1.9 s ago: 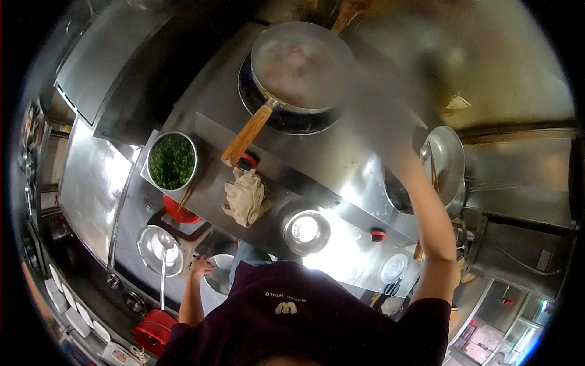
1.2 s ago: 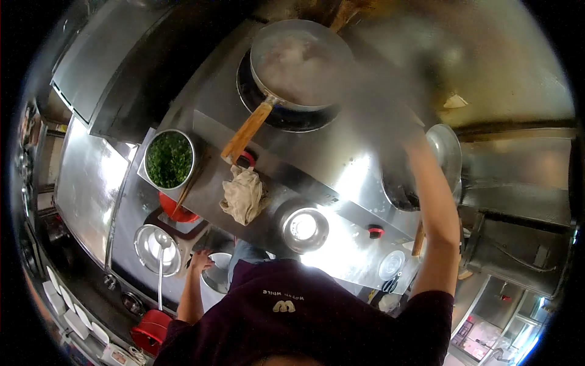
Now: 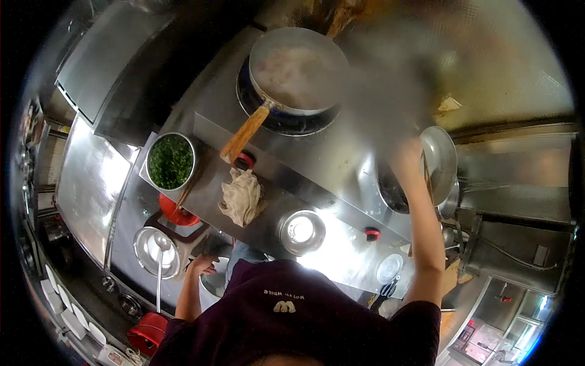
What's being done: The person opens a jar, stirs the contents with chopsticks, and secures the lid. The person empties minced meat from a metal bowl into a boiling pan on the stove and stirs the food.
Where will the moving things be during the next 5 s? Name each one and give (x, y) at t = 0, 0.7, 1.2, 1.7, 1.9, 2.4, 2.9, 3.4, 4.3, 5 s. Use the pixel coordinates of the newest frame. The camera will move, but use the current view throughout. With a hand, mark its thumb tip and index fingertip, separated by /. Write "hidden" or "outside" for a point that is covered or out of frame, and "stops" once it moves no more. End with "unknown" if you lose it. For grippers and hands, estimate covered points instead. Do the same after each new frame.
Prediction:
long-handled steel ladle: hidden (284, 74) (290, 60) (299, 52) (294, 69) (280, 74) (286, 66) (290, 58) (317, 50) (310, 49)
right hand: (391, 130)/(383, 116) (354, 105)/(345, 95) (349, 94)/(344, 86) (356, 90)/(351, 81) (356, 107)/(347, 96) (349, 107)/(340, 95) (374, 115)/(369, 105) (345, 84)/(340, 79) (367, 93)/(369, 91) (357, 84)/(361, 85)

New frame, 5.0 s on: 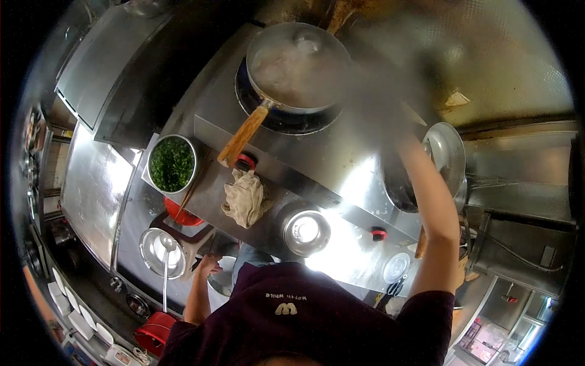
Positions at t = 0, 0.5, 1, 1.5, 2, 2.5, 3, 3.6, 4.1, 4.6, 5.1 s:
long-handled steel ladle: (308, 44) (298, 53) (285, 64) (294, 50) (287, 72) (318, 66) (327, 80) (336, 94) (342, 101) stops
left hand: (221, 264)/(222, 260) (220, 257)/(219, 258) (219, 257)/(220, 259) (218, 255)/(218, 258) (218, 255)/(220, 257) (217, 255)/(222, 258) (220, 254)/(222, 255) (216, 252)/(221, 253) (222, 250)/(223, 252) (250, 274)/(250, 277) (247, 278)/(248, 280)
right hand: (359, 80)/(364, 81) (351, 104)/(354, 112) (363, 114)/(360, 106) (347, 92)/(342, 81) (372, 125)/(369, 112) (384, 152)/(381, 135) (377, 174)/(377, 159) (367, 177)/(374, 164) (367, 270)/(379, 262) (425, 293)/(424, 291) (439, 256)/(437, 254)

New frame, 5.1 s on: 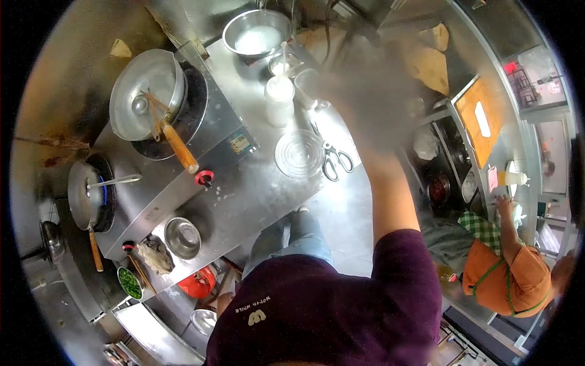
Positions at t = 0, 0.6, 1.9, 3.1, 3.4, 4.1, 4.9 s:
small seasoning spoon: hidden hidden (316, 38) outside hidden hidden (267, 6)
left hand: (229, 292)/(232, 293) (242, 284)/(246, 284) (253, 278)/(258, 279) (227, 290)/(232, 290) (219, 287)/(224, 286) (235, 298)/(234, 296) (230, 287)/(235, 286)
right hand: (320, 85)/(320, 84) (315, 80)/(318, 82) (335, 40)/(333, 46) outside/(271, 0) (337, 92)/(337, 98) (291, 67)/(294, 66) outside/(289, 1)

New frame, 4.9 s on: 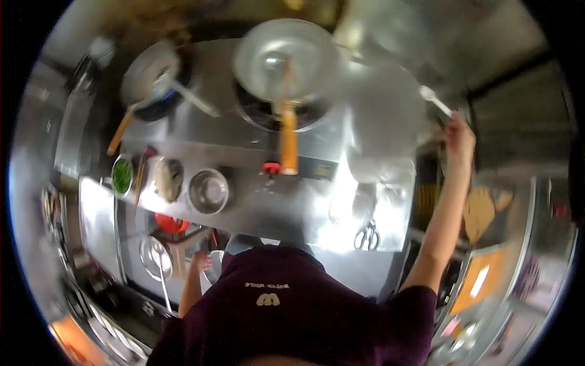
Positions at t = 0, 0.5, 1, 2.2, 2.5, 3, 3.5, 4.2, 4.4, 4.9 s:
small seasoning spoon: (437, 102) (129, 48) outside hidden hidden (157, 2) hidden hidden hidden hidden
left hand: (205, 252)/(209, 254) (192, 262)/(198, 264) (186, 251)/(191, 253) (199, 261)/(202, 262) (200, 258)/(205, 259) (186, 255)/(192, 255) (184, 258)/(187, 259) (189, 246)/(193, 246) (193, 248)/(196, 249) (158, 208)/(164, 208)
right hand: (455, 114)/(452, 116) (139, 44)/(143, 42) outside (415, 145)/(413, 150) (441, 134)/(438, 137) outside outside (407, 150)/(408, 149) (402, 153)/(404, 154) (351, 70)/(349, 55)

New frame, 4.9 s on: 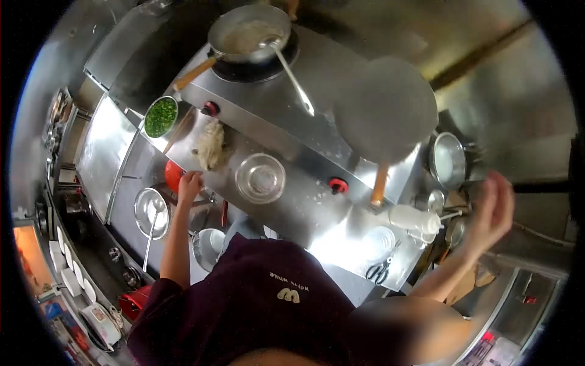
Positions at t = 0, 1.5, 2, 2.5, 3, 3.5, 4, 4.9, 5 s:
long-handled steel ladle: (271, 43) hidden (231, 22) (236, 21) (227, 32) (242, 24) (232, 11) (235, 26) (232, 23)
left hand: (198, 172)/(202, 175) (202, 107)/(211, 116) (202, 107)/(207, 116) (182, 117)/(189, 123) (175, 120)/(182, 126) stops
right hand: (493, 182)/(494, 170) (285, 32)/(290, 32) (242, 14)/(244, 17) (254, 24)/(254, 22) (253, 24)/(253, 19) (257, 36)/(256, 31) (252, 23)/(246, 16) (274, 20)/(275, 19) (283, 8)/(281, 9)

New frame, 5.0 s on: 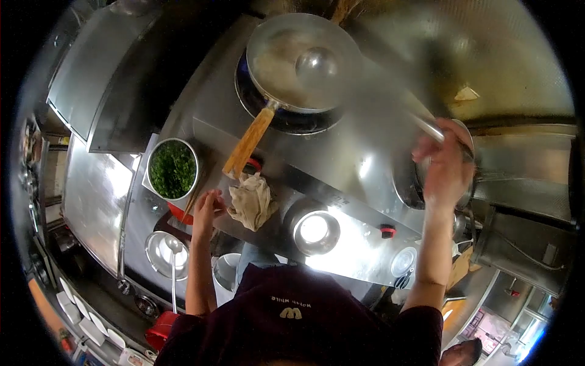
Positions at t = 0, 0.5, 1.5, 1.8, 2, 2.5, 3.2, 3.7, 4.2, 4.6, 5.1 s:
long-handled steel ladle: (317, 66) (305, 250) (395, 342) (400, 345) (369, 302) (343, 170) (304, 53) (296, 66) (347, 89) (382, 121) (389, 126)
left hand: (212, 192)/(221, 194) (216, 194)/(224, 193) (228, 198)/(235, 201) (230, 197)/(237, 199) (229, 197)/(237, 199) (225, 194)/(232, 197) (211, 195)/(220, 196) (216, 193)/(224, 193) (225, 197)/(232, 197) (264, 210)/(267, 208) (328, 237)/(327, 237)
right hand: (451, 131)/(441, 120) (518, 275)/(546, 265) (506, 296)/(525, 284) (510, 301)/(527, 290) (525, 296)/(540, 285) (477, 166)/(467, 153) (359, 108)/(351, 92) (392, 105)/(381, 97) (386, 182)/(382, 171) (408, 224)/(420, 213) (439, 260)/(448, 257)

